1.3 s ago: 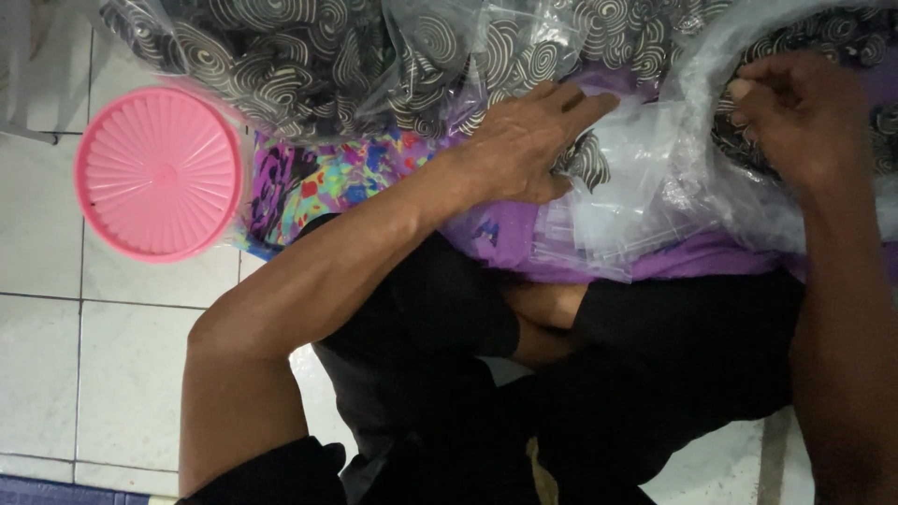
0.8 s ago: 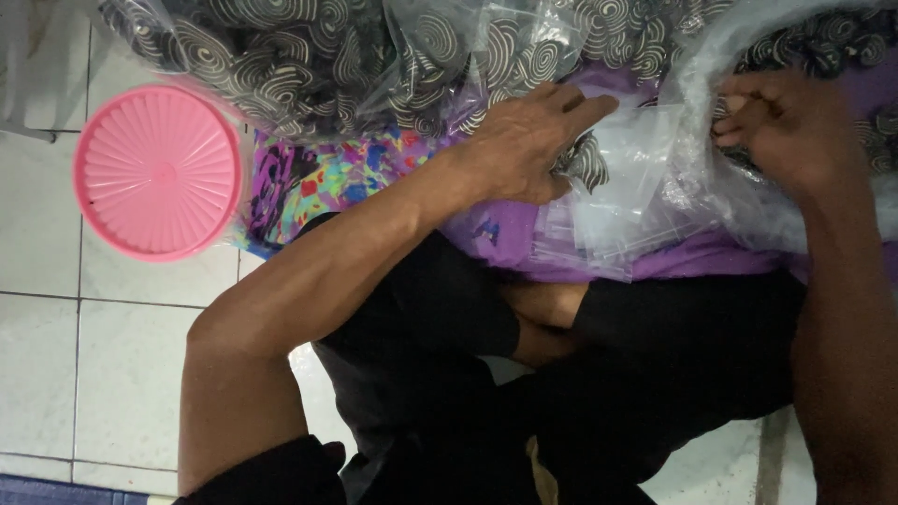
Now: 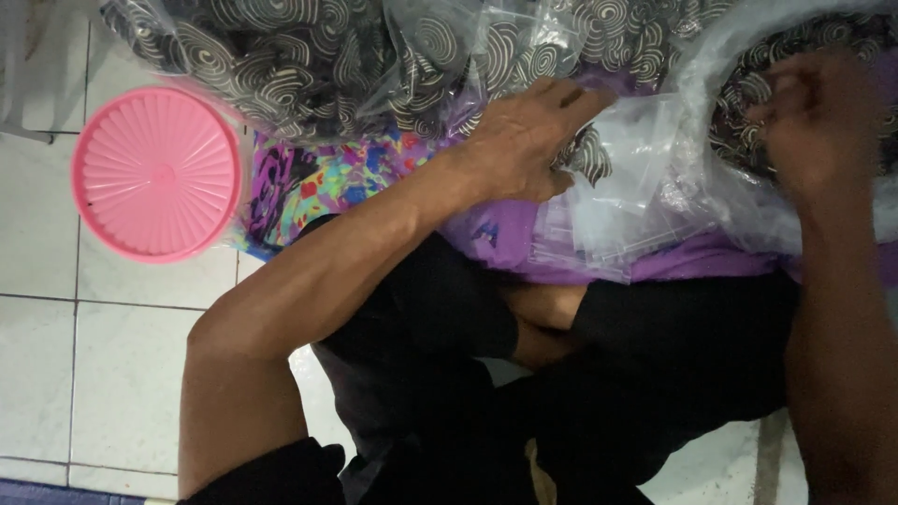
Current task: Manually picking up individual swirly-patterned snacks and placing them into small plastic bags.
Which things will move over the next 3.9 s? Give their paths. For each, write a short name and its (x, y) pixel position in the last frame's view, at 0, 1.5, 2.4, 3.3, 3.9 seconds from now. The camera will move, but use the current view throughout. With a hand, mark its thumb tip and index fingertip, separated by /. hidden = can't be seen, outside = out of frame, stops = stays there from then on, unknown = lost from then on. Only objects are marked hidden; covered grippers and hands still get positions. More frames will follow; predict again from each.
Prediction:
small clear zip bag of swirl snacks: (606, 144) (605, 124) (611, 123) (603, 127) (603, 129)
left hand: (571, 186)/(612, 97) (579, 173)/(606, 67) (579, 174)/(621, 68) (571, 176)/(610, 74) (571, 176)/(607, 75)
right hand: (793, 76)/(770, 75) (836, 113)/(832, 125) (778, 92)/(770, 86) (735, 153)/(760, 113) (763, 105)/(768, 84)

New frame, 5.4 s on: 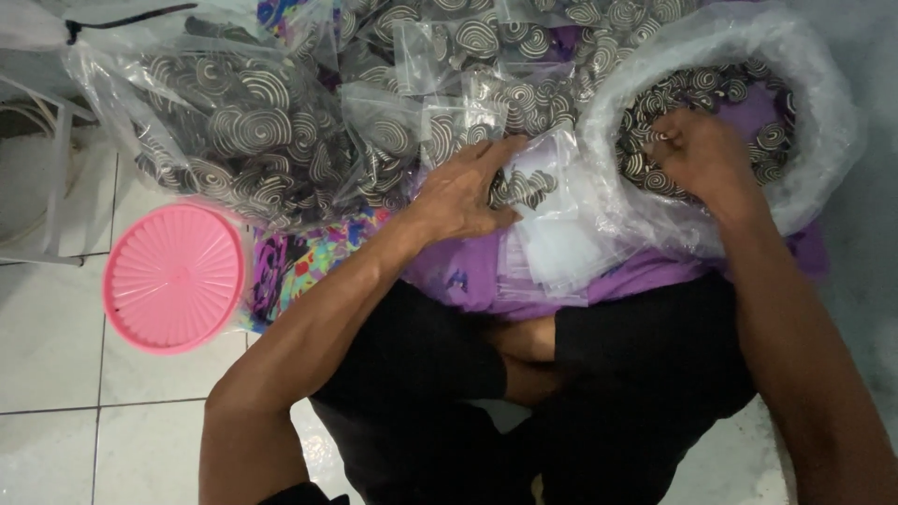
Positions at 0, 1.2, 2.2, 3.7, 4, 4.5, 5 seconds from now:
left hand: (515, 221)/(524, 137) (531, 209)/(526, 133) (512, 157)/(516, 163) (505, 164)/(506, 169) (509, 161)/(506, 167) (504, 161)/(503, 167) (506, 163)/(499, 171)
right hand: (646, 147)/(655, 129) (590, 160)/(577, 146) (587, 164)/(592, 160) (761, 89)/(764, 88) (741, 99)/(757, 85) (713, 78)/(754, 66) (718, 106)/(739, 83)

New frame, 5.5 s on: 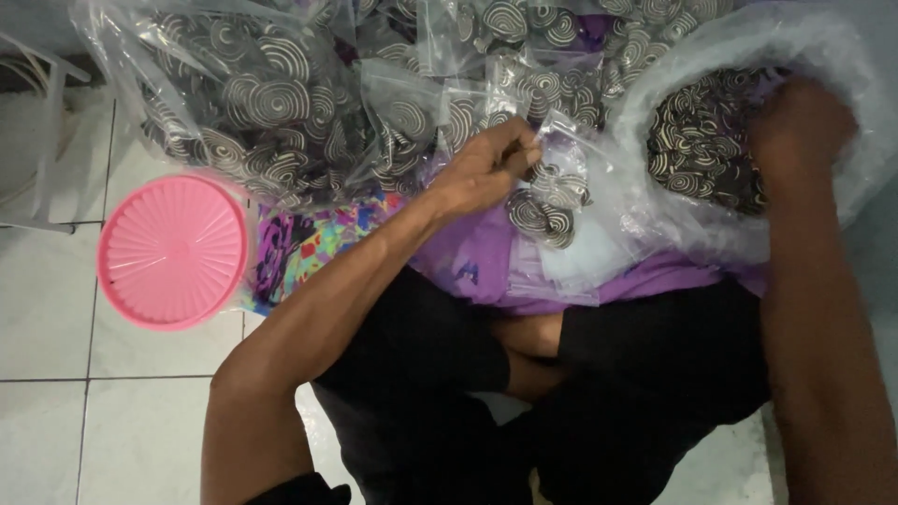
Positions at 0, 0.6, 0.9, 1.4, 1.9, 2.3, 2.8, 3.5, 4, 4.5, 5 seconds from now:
small clear zip bag of swirl snacks: (557, 184) (552, 180) (555, 181) (556, 183) (551, 190) (545, 189) (528, 192) (532, 192) (526, 201) (521, 211) (518, 213)
left hand: (537, 152)/(535, 155) (520, 151)/(530, 154) (533, 147)/(530, 156) (528, 153)/(531, 158) (539, 155)/(539, 158) (541, 144)/(543, 153) (533, 146)/(533, 150) (536, 141)/(526, 142) (526, 153)/(517, 151) (545, 172)/(552, 157) (532, 175)/(535, 173)
right hand: (773, 100)/(781, 104) (658, 105)/(657, 98) (644, 104)/(648, 97) (635, 113)/(647, 107) (593, 123)/(571, 128) (576, 161)/(568, 135) (568, 165)/(570, 151) (578, 170)/(579, 168) (576, 164)/(572, 167) (571, 173)/(566, 165) (564, 173)/(557, 172)

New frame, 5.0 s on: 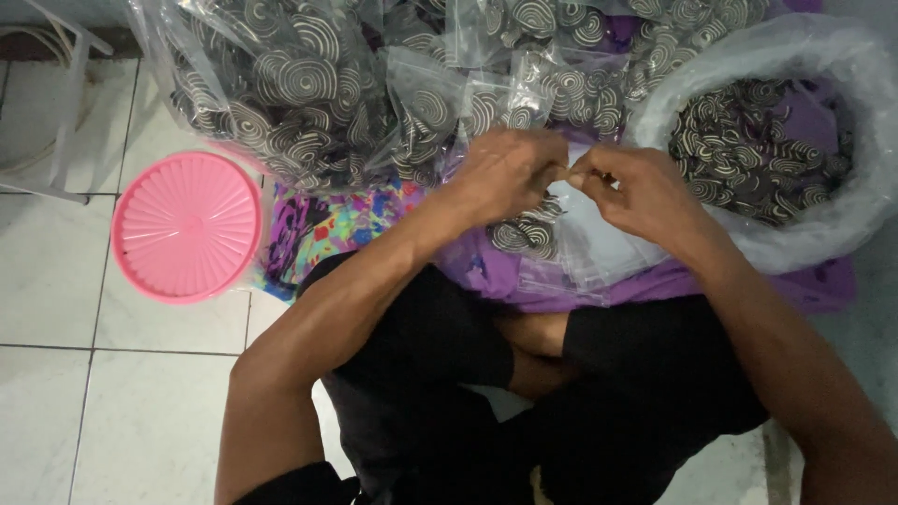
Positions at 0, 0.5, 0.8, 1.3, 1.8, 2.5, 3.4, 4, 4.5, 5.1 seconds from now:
small clear zip bag of swirl snacks: (535, 210) (540, 208) (539, 210) (541, 200) (545, 204) (546, 197) (526, 180) (526, 191) (581, 121) (482, 39)
left hand: (552, 173)/(554, 171) (537, 167)/(546, 164) (549, 171)/(549, 170) (528, 157)/(536, 157) (555, 155)/(558, 156) (551, 145)/(558, 148) (532, 131)/(519, 138) (558, 154)/(549, 152) (589, 215)/(567, 79) (512, 57)/outside
right hand: (583, 172)/(576, 172) (578, 170)/(566, 161) (571, 176)/(562, 161) (578, 167)/(576, 158) (572, 165)/(570, 155) (588, 159)/(577, 152) (590, 157)/(581, 164) (567, 161)/(566, 168) (640, 108)/(640, 100) (606, 157)/(599, 152)

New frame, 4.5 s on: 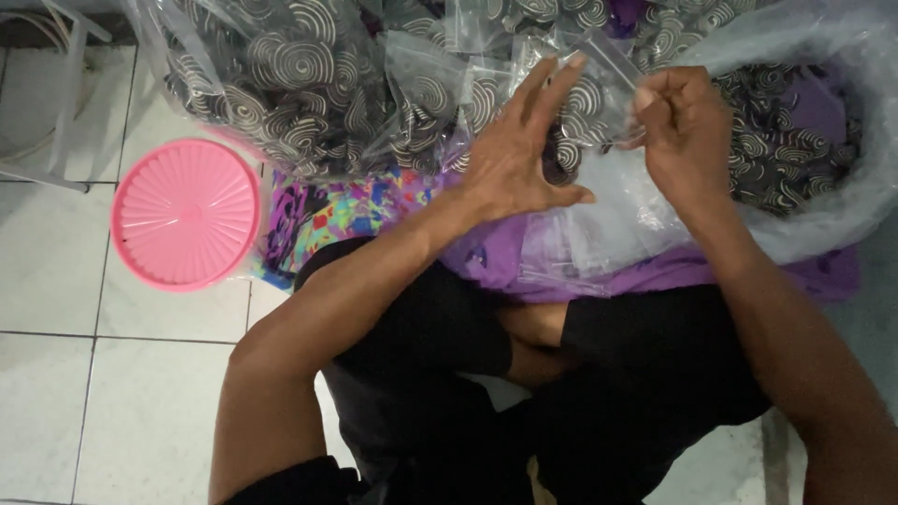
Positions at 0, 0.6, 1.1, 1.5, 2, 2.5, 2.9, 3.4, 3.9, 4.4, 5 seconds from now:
small clear zip bag of swirl snacks: (584, 107) (485, 23) (484, 22) (475, 30) stops
empty small clear zip bag: hidden (593, 210) (593, 210) (593, 210) (592, 211) (590, 210) (587, 210) (586, 210) (584, 205) (573, 192) (547, 150)
left hand: (591, 204)/(570, 63) (514, 42)/outside (517, 68)/outside (542, 92)/(546, 63) (554, 180)/(562, 165) (548, 169)/(556, 154) (552, 173)/(568, 157) (554, 175)/(568, 157) (556, 181)/(561, 171) (547, 145)/(567, 134) (517, 87)/(530, 97)
right hand: (644, 93)/(645, 86) (609, 144)/(602, 140) (540, 202)/(553, 167) (553, 210)/(586, 177) (566, 219)/(570, 186) (578, 219)/(578, 182) (571, 217)/(580, 181) (574, 207)/(581, 174) (594, 189)/(588, 168) (579, 172)/(573, 141) (566, 168)/(573, 173)

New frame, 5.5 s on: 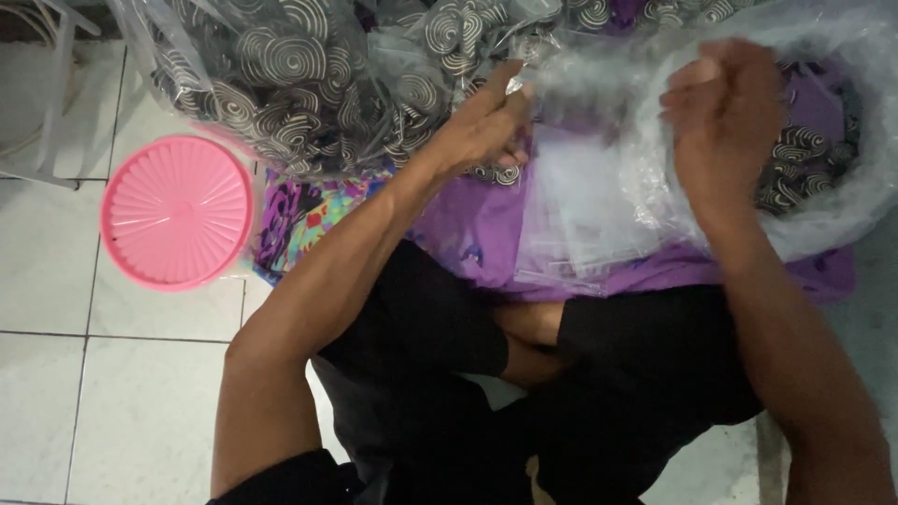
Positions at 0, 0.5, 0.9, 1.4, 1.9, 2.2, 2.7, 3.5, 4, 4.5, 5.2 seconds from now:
empty small clear zip bag: (596, 84) (587, 102) (557, 104) (554, 103) (560, 111) (553, 131) (555, 140) (540, 154) (509, 200) (503, 214) (498, 229)
left hand: (535, 85)/(521, 62) (614, 146)/(602, 56) (553, 90)/(542, 97) (541, 83)/(541, 84) (579, 155)/(583, 166) (592, 222)/(603, 69) (607, 211)/(601, 75) (588, 200)/(582, 74) (579, 194)/(565, 155) (581, 211)/(604, 169) (555, 237)/(589, 151)
right hand: (710, 60)/(705, 54) (627, 105)/(619, 103) (600, 126)/(600, 122) (601, 117)/(611, 125) (608, 117)/(600, 113) (596, 135)/(588, 123) (606, 137)/(588, 127) (610, 131)/(618, 118) (552, 204)/(554, 171) (565, 179)/(559, 179) (558, 215)/(560, 236)

